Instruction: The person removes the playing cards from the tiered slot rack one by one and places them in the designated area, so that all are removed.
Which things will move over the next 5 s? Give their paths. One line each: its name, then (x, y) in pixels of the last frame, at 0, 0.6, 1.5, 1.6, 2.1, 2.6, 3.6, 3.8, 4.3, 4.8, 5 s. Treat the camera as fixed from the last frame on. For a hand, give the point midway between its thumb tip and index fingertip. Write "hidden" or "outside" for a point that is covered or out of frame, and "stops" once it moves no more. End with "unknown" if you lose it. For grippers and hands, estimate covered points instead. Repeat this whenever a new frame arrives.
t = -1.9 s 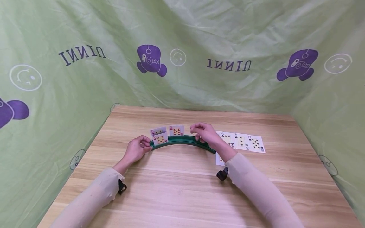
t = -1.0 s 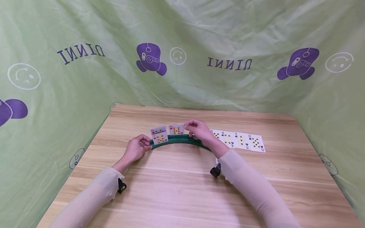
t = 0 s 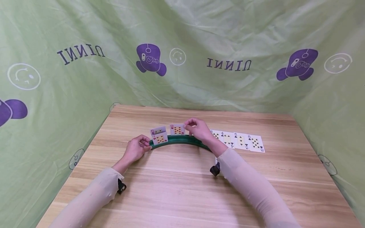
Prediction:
nine of hearts playing card: (177, 130) (180, 127) (190, 132) (191, 133) (199, 135) (207, 137) (225, 143) (228, 144) (234, 149) (238, 153) (239, 155)
right hand: (184, 126) (187, 122) (197, 124) (198, 124) (207, 127) (215, 128) (233, 134) (237, 135) (242, 139) (246, 144) (246, 146)

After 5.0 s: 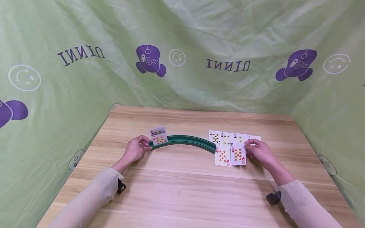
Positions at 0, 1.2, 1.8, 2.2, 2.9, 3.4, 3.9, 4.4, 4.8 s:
right hand: (246, 146) (242, 144) (233, 141) (225, 139) (206, 137) (195, 135) (186, 134) (180, 134) (175, 134)

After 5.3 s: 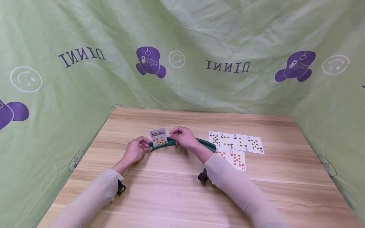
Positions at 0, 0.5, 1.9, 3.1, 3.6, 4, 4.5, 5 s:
seven of hearts playing card: (160, 141) (160, 140) (161, 142) (182, 143) (194, 143) (202, 143) (213, 145) (223, 148)
right hand: (170, 135) (166, 136) (167, 135) (188, 134) (200, 133) (209, 134) (221, 136) (232, 139)

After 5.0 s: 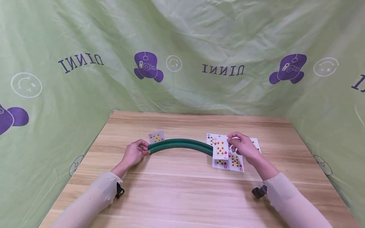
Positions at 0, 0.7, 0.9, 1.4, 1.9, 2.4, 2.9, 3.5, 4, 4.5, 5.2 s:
seven of hearts playing card: (221, 149) (231, 150) (235, 151) (245, 154) (250, 158) (250, 161) stops
right hand: (229, 140) (241, 141) (245, 142) (254, 147) (259, 150) (258, 153) (259, 151) (247, 146) (236, 141) (225, 138) (210, 135)

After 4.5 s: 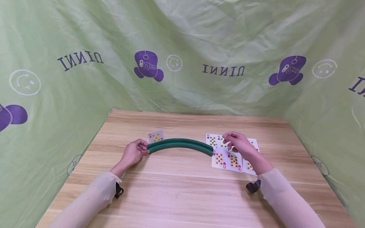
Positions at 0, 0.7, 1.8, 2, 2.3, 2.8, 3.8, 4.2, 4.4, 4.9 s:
right hand: (225, 138) (210, 135) (189, 133) (186, 133) (181, 132) (174, 132) (165, 132) (162, 132) (162, 132) (164, 130)

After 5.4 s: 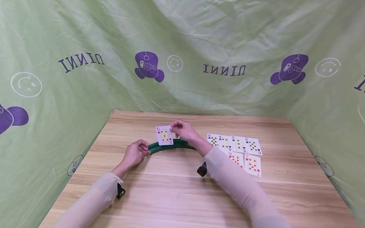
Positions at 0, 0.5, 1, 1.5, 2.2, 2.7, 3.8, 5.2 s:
five of diamonds playing card: (165, 136) (173, 138) (181, 139) (190, 140) (202, 140) (214, 139) (236, 144) (259, 156)
right hand: (170, 129) (177, 130) (185, 130) (194, 130) (206, 130) (219, 128) (242, 135) (266, 147)

